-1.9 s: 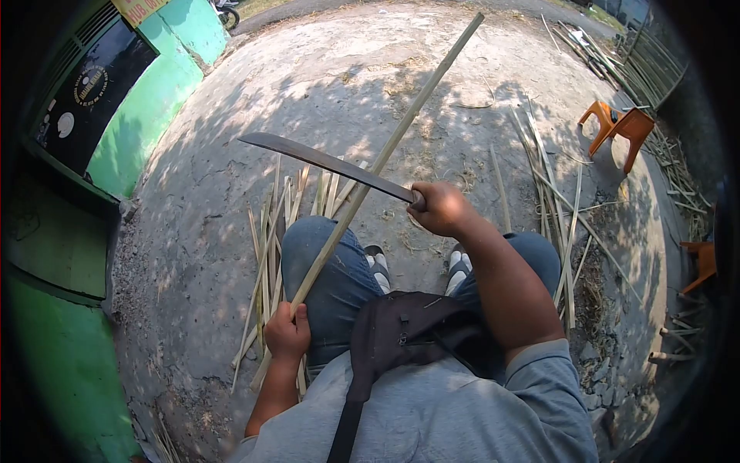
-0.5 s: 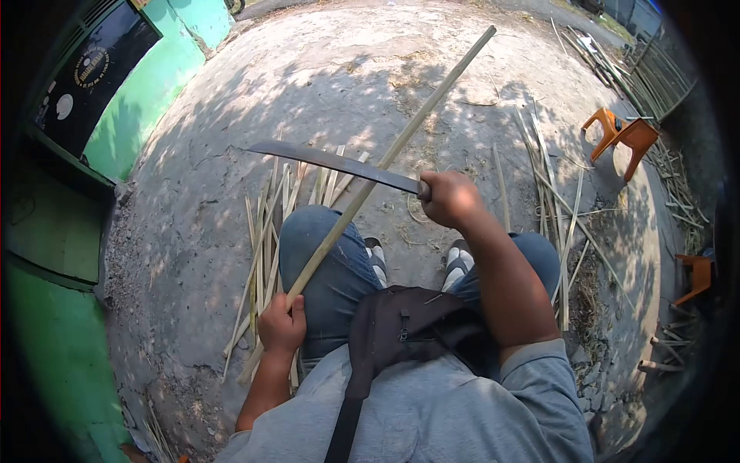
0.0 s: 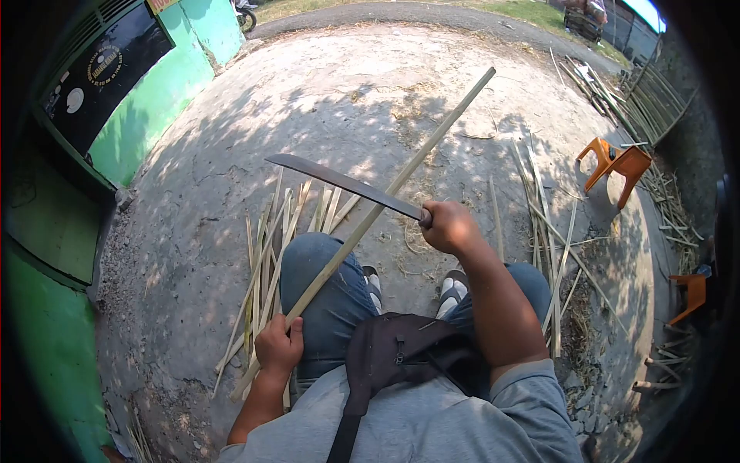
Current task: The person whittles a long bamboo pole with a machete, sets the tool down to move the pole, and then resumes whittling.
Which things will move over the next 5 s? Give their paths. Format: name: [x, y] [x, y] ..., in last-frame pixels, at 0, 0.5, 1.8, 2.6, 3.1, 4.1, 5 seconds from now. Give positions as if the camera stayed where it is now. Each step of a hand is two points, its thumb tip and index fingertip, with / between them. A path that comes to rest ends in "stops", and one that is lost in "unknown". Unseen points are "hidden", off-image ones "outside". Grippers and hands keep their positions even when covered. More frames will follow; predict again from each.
machete: [353, 185] [329, 233] [339, 208] [362, 181] [330, 235] [324, 259] [356, 183]
long greenish bamboo strip: [375, 211] [372, 212] [377, 199] [381, 200] [380, 197] [381, 196] [371, 208]
right hand: [424, 220]/[426, 220] [409, 240]/[413, 240] [415, 227]/[419, 227] [425, 222]/[433, 216] [415, 241]/[423, 238] [404, 254]/[411, 253] [426, 222]/[428, 224]

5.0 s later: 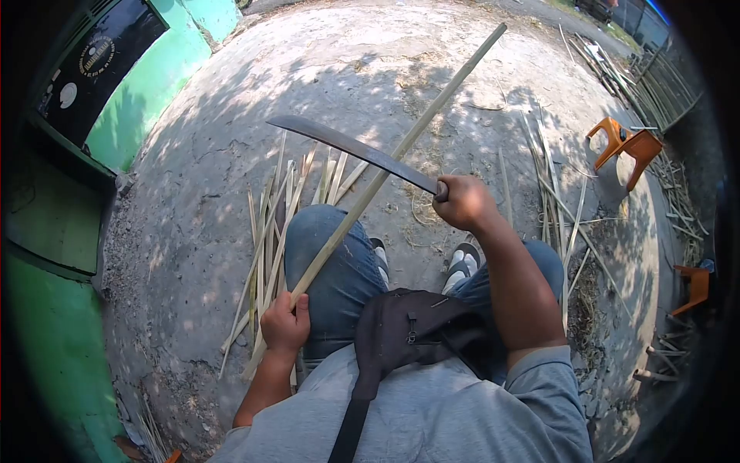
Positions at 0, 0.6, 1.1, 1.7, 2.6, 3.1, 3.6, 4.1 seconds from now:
machete: [363, 150] [375, 132] [337, 191] [328, 222] [348, 169] [328, 233] [328, 212] [359, 150]
long greenish bamboo strip: [379, 177] [379, 178] [368, 195] [378, 178] [377, 170] [375, 180] stops
right hand: [439, 192]/[440, 195] [446, 182]/[448, 186] [423, 203]/[427, 205] [417, 222]/[420, 220] [432, 198]/[436, 200] [418, 237]/[418, 234] [415, 235]/[418, 232] [435, 193]/[437, 198]

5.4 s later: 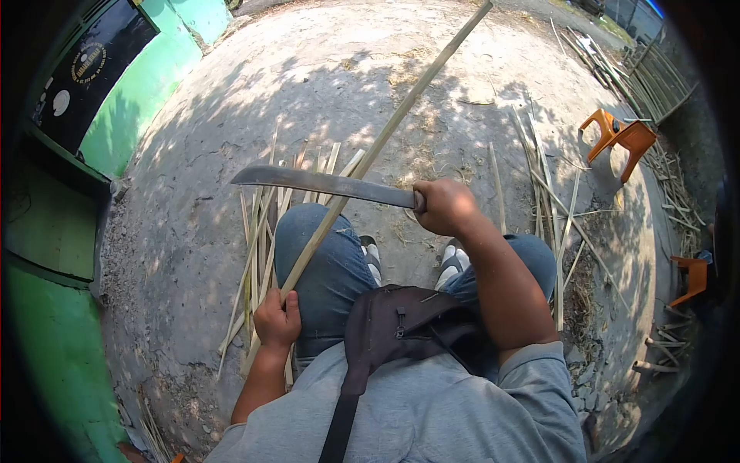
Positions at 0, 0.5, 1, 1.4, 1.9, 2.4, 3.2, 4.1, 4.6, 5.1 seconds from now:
machete: [331, 184] [327, 216] [317, 247] [340, 162] [351, 144] [318, 233] [319, 206] [325, 235] [348, 155] [309, 232]
long greenish bamboo strip: [361, 168] [373, 185] [374, 180] [361, 177] [363, 177] [361, 176] [356, 171] [365, 167] [356, 159] [353, 153]
right hand: [419, 205]/[422, 201] [417, 218]/[417, 215] [408, 237]/[405, 232] [418, 204]/[419, 205] [422, 192]/[431, 190] [409, 224]/[410, 221] [410, 209]/[413, 209] [411, 215]/[412, 211] [427, 199]/[428, 198] [400, 225]/[404, 224]

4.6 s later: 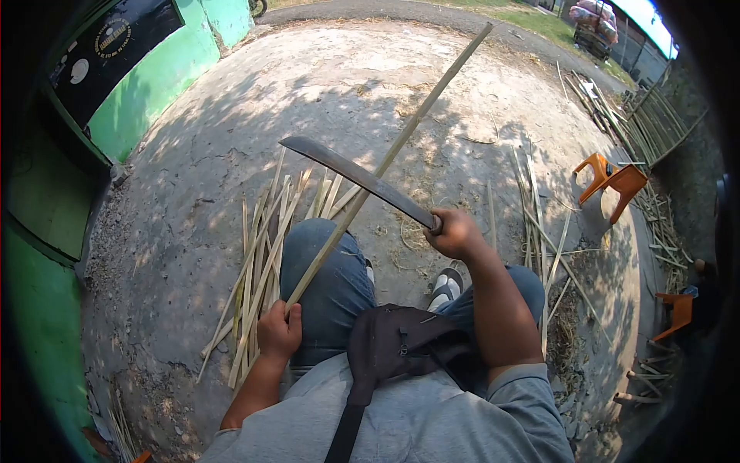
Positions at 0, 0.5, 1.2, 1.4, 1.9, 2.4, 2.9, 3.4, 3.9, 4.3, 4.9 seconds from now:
machete: [364, 178] [320, 245] [334, 235] [333, 234] [331, 235] [336, 226] [358, 180] [396, 142] [580, 189] [518, 357] [526, 356]
long greenish bamboo strip: [371, 183] [365, 178] [367, 175] [367, 175] [367, 173] [369, 190] [369, 194] [375, 197] [282, 214] [274, 255] [272, 264]
left hand: [299, 304]/[287, 318] [300, 304]/[287, 318] [300, 303]/[287, 318] [300, 303]/[288, 317] [300, 303]/[288, 317] [299, 304]/[286, 316] [299, 304]/[285, 315] [296, 303]/[283, 318] [242, 309]/[239, 325] [252, 332]/[242, 338] [278, 371]/[272, 375]
right hand: [432, 226]/[433, 226] [406, 248]/[410, 248] [419, 237]/[423, 237] [418, 237]/[422, 237] [414, 240]/[417, 238] [416, 239]/[419, 235] [429, 218]/[430, 221] [442, 204]/[449, 202] [548, 256]/[551, 263] [496, 375]/[498, 372] [511, 375]/[511, 377]

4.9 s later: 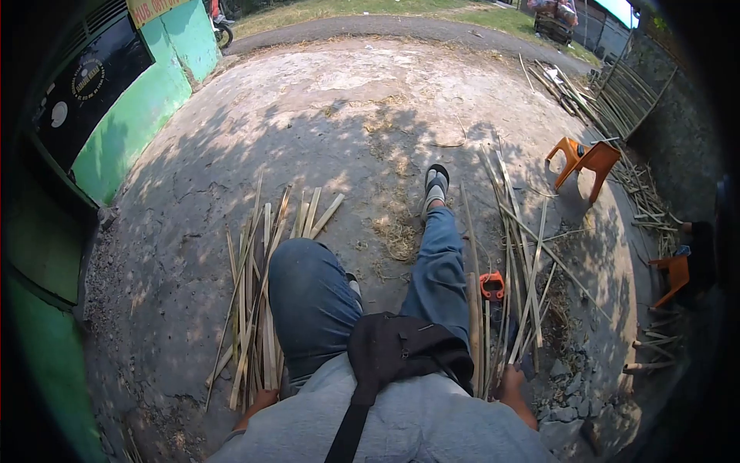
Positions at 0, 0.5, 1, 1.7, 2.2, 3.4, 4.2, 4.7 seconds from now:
machete: [520, 345] [531, 357] [515, 376] [527, 322] [525, 324] [516, 357] [522, 368] [526, 366]
long pale flat bamboo strip: [532, 281] [528, 307] [518, 302] [530, 271] [528, 271] [526, 295] [525, 319] [526, 321]
left hand: [280, 392]/[275, 396] [277, 355]/[273, 358] [278, 366]/[274, 367] [266, 379]/[264, 381] [280, 379]/[272, 378] [287, 306]/[278, 302] [340, 398]/[343, 388] [344, 395]/[351, 390]
right hand: [508, 366]/[508, 368] [510, 380]/[512, 383] [494, 399]/[500, 400] [512, 345]/[512, 352] [506, 351]/[514, 351] [509, 383]/[519, 382] [496, 396]/[502, 397] [498, 394]/[505, 394]

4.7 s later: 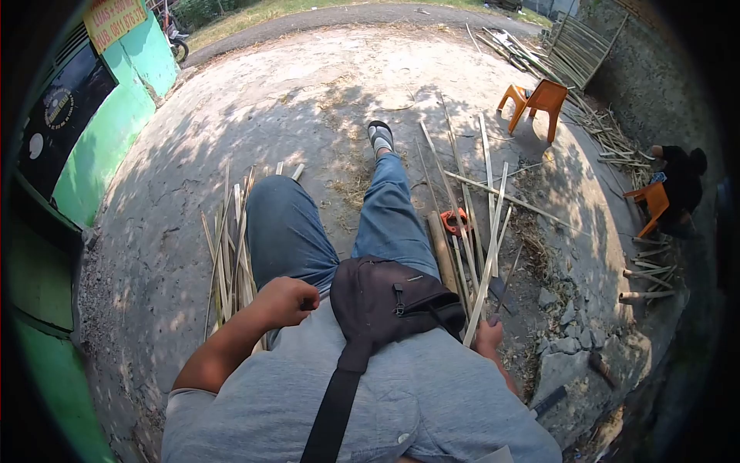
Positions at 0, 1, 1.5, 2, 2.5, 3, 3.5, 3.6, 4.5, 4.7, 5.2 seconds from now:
machete: [505, 289] [505, 273] [499, 274] [508, 280] [504, 201] [368, 118] [357, 118] [385, 105] [404, 105] [379, 92] [320, 131]
long pale flat bamboo strip: [493, 241] [495, 251] [495, 240] [501, 230] [459, 128] [282, 130] [273, 187] [309, 163] [325, 147] [305, 143] [294, 184]
left hand: [307, 310]/[312, 304] [287, 248]/[279, 248] [279, 231]/[272, 232] [271, 214]/[265, 217] [246, 178]/[238, 172] [186, 176]/[144, 128] [210, 246]/[184, 224] [267, 271]/[264, 242] [300, 210]/[298, 200] [290, 231]/[292, 214] [220, 204]/[196, 172]
right hand: [484, 322]/[491, 323] [483, 304]/[490, 308] [474, 305]/[485, 307] [493, 314]/[502, 316] [515, 267]/[526, 262] [454, 156]/[461, 140] [438, 146]/[449, 139] [458, 148]/[467, 140] [471, 158]/[476, 146] [450, 137]/[455, 125] [402, 137]/[404, 124]

